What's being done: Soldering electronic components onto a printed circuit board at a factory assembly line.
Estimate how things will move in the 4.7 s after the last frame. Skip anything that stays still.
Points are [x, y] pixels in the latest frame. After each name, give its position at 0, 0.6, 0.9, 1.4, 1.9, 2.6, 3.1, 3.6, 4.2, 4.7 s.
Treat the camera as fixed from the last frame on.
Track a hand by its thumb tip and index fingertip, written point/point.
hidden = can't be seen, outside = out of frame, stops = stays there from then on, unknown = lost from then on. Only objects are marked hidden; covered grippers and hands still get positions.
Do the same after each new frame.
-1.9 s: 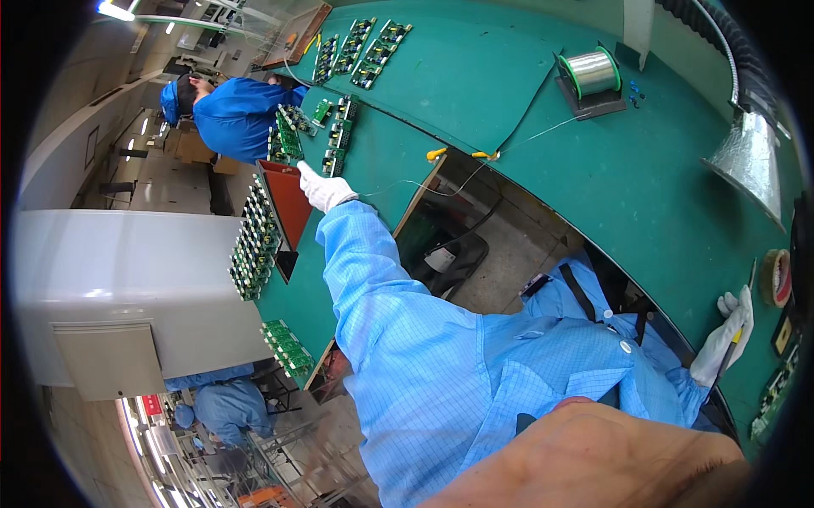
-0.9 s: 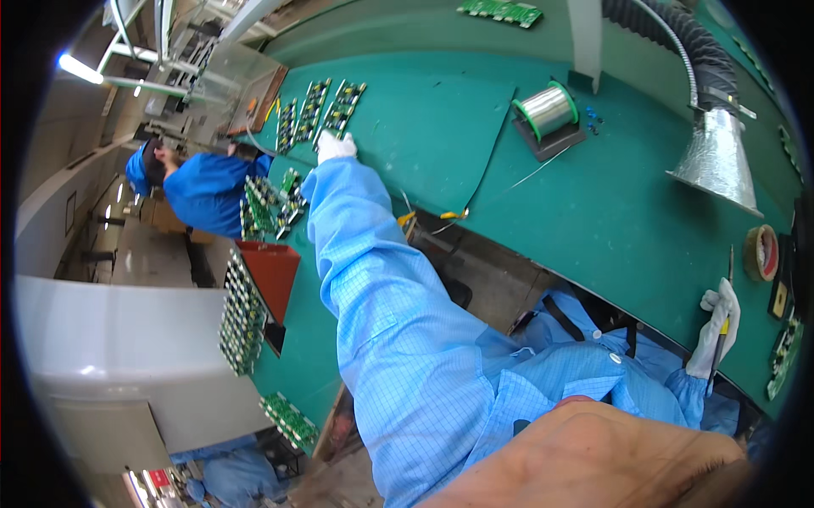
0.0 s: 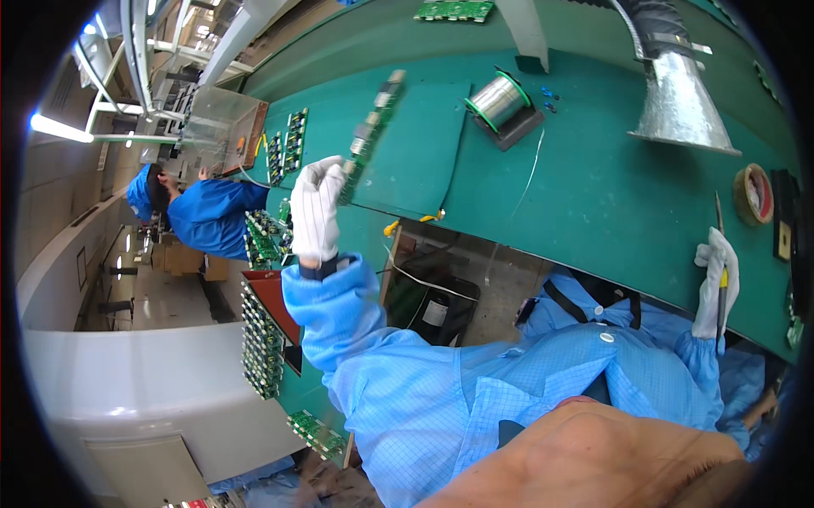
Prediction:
green three-section circuit board panel: [371, 133] [684, 248] [670, 251] [661, 255] [679, 250] [679, 257] [683, 257] [674, 252] [668, 259] [664, 255]
soldering iron with yellow and black handle: [724, 278] [735, 298] [726, 295] [714, 303] [738, 309] [732, 315] [730, 316] [723, 319] [715, 335] [714, 331]
thin silver solder wire strand: [519, 203] [555, 186] [559, 172] [530, 200] [557, 185] [561, 181] [578, 178] [566, 169] [551, 177] [542, 176]
left hand: [336, 168]/[337, 160] [645, 243]/[646, 219] [618, 235]/[616, 200] [599, 288]/[614, 253] [637, 257]/[644, 212] [619, 248]/[645, 225] [634, 253]/[654, 228] [612, 239]/[623, 216] [586, 242]/[605, 237] [577, 246]/[605, 236]
right hand: [717, 248]/[712, 230] [718, 266]/[733, 251] [710, 260]/[720, 249] [693, 284]/[715, 263] [721, 280]/[737, 272] [715, 284]/[733, 276] [716, 286]/[731, 279] [705, 293]/[729, 281] [700, 300]/[722, 297] [701, 299]/[721, 294]

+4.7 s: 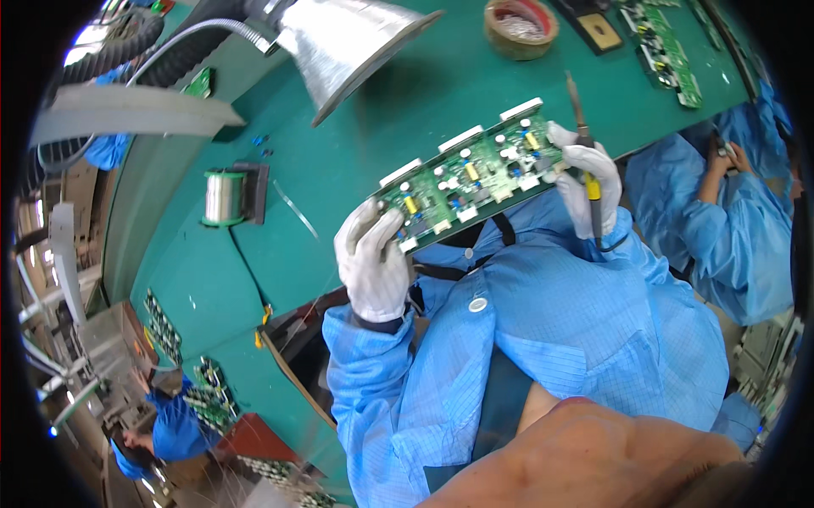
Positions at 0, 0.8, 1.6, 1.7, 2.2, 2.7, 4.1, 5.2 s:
green three-section circuit board panel: [467, 177] [484, 170] [476, 156] [476, 156] [476, 156] [476, 156] [480, 137] [463, 138]
soldering iron with yellow and black handle: [591, 187] [618, 155] [587, 96] [587, 123] [522, 144] [519, 156] [589, 124] [518, 147]
thin silver solder wire strand: [303, 218] [312, 231] [310, 219] [307, 219] [301, 206] [312, 203] [305, 213] [307, 210]
left hand: [387, 237]/[396, 214] [409, 224]/[402, 202] [379, 193]/[383, 184] [379, 197]/[382, 186] [381, 159]/[372, 154] [417, 140]/[406, 145] [401, 152]/[395, 140] [402, 148]/[391, 153]
right hand: [552, 170]/[568, 149] [571, 141]/[590, 110] [547, 82]/[544, 42] [542, 108]/[536, 63] [476, 142]/[465, 108] [471, 145]/[465, 134] [540, 94]/[527, 76] [463, 136]/[460, 130]

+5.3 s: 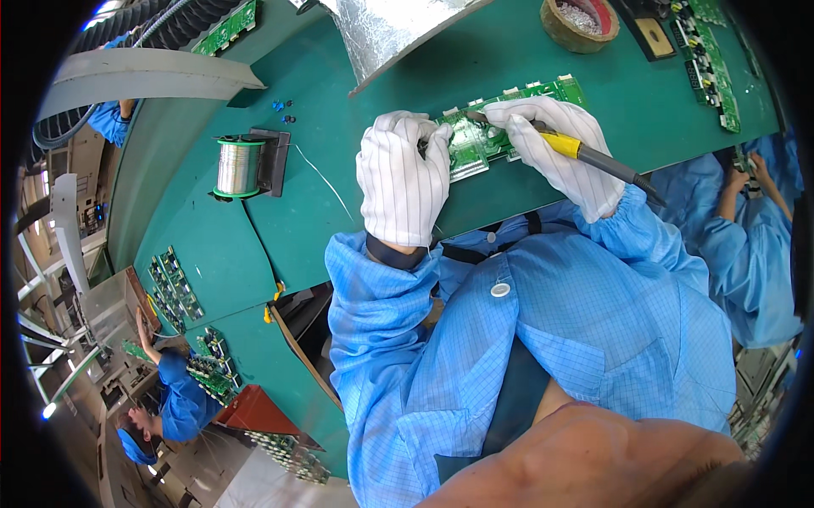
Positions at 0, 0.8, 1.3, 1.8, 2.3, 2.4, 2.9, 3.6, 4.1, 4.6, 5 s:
soldering iron with yellow and black handle: [562, 145] [651, 121] [584, 159] [593, 150] [654, 134] [630, 155] [547, 185] [552, 179] [551, 178] [652, 118] [596, 171]
left hand: [438, 130]/[427, 133] [405, 141]/[393, 143] [410, 148]/[412, 155] [421, 159]/[431, 168] [401, 162]/[412, 168] [401, 160]/[410, 164] [411, 150]/[415, 147] [409, 153]/[418, 166] [412, 152]/[418, 166] [410, 150]/[413, 164] [408, 152]/[412, 160]
right hand: [508, 125]/[503, 118] [614, 73]/[600, 50] [542, 128]/[516, 109] [549, 125]/[524, 96] [631, 89]/[606, 59] [593, 118]/[568, 87] [489, 170]/[474, 156] [499, 155]/[476, 151] [496, 162]/[479, 147] [618, 77]/[610, 50] [556, 147]/[543, 130]

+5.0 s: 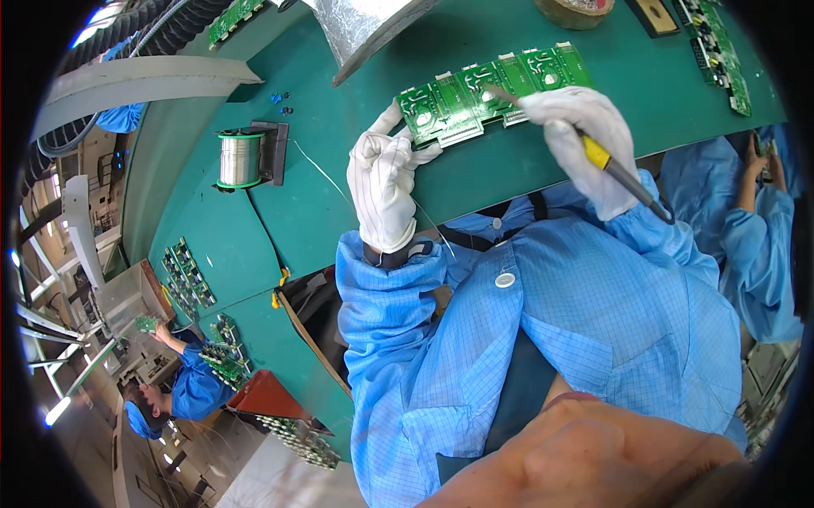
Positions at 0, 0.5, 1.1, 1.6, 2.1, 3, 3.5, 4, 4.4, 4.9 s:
green three-section circuit board panel: [490, 95] [470, 107] [455, 127] [446, 125] [444, 126] [449, 123] [427, 128] [426, 138] [428, 142] [434, 136]
soldering iron with yellow and black handle: [594, 151] [630, 127] [639, 102] [563, 118] [576, 124] [647, 102] [592, 130] [631, 95] [588, 110] [592, 111]
thin silver solder wire strand: [327, 177] [316, 169] [311, 178] [312, 176] [312, 181] [311, 177] [304, 171] stops
left hand: [399, 139]/[404, 146] [383, 154]/[390, 158] [367, 168]/[364, 152] [375, 163]/[383, 166] [374, 162]/[369, 152] [366, 158]/[353, 146] [343, 171]/[354, 174] [340, 177]/[354, 179] [342, 177]/[351, 171] [343, 176]/[356, 176]
right hand: [550, 127]/[535, 109] [608, 93]/[573, 58] [611, 66]/[579, 30] [515, 98]/[488, 86] [535, 95]/[498, 79] [625, 72]/[594, 43] [557, 112]/[535, 91] [605, 70]/[576, 35] [546, 100]/[527, 87] [557, 89]/[531, 82]

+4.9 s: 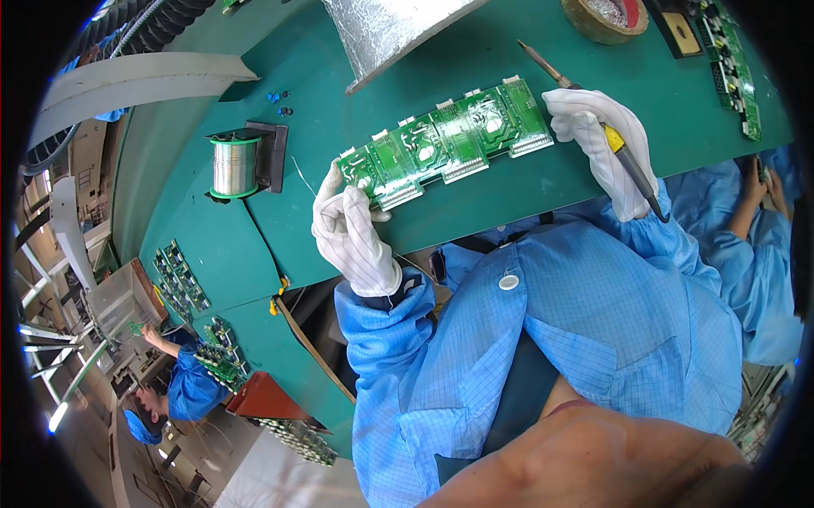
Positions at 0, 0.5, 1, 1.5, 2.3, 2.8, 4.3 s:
green three-section circuit board panel: [441, 142] [434, 125] [432, 121] [432, 121] [435, 122] [440, 118] [463, 146]
soldering iron with yellow and black handle: [613, 138] [589, 132] [591, 161] [574, 174] [618, 149] [642, 147] [586, 140]
thin silver solder wire strand: [305, 180] [296, 179] [320, 188] [321, 187] [320, 191] [327, 191] [313, 213]
left hand: [349, 187]/[361, 185] [327, 180]/[323, 189] [444, 140]/[439, 130] [449, 143]/[445, 136] [442, 146]/[437, 141] [439, 145]/[432, 142] [472, 229]/[467, 221]
right hand: [581, 113]/[552, 99] [550, 120]/[530, 89] [535, 132]/[517, 119] [519, 149]/[515, 135] [574, 114]/[550, 93] [626, 114]/[587, 77] [543, 130]/[538, 100]

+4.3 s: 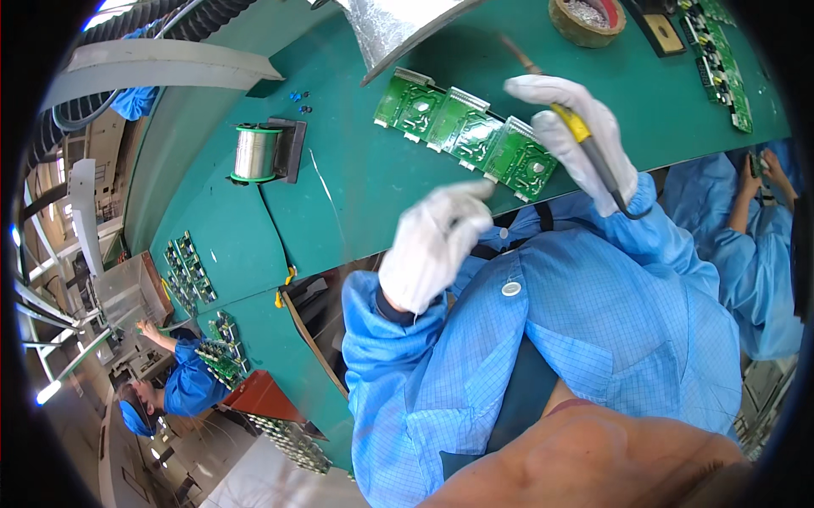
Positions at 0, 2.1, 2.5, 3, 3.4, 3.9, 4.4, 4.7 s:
green three-section circuit board panel: [466, 133] [482, 152] [485, 151] [503, 137] [511, 138] [525, 138] stops
soldering iron with yellow and black handle: [575, 126] [623, 142] [629, 151] [641, 144] [631, 135] [674, 169] stops
left hand: [475, 215]/[470, 208] [383, 182]/[389, 178] [373, 185]/[379, 180] [416, 175]/[412, 174] [433, 163]/[423, 167] [458, 182]/[447, 175] [453, 181]/[446, 174] [449, 180]/[443, 172]
right hand: [536, 119]/[530, 92] [593, 120]/[586, 99] [593, 127]/[588, 107] [604, 115]/[606, 96] [602, 108]/[605, 88] [639, 135]/[663, 118] stops

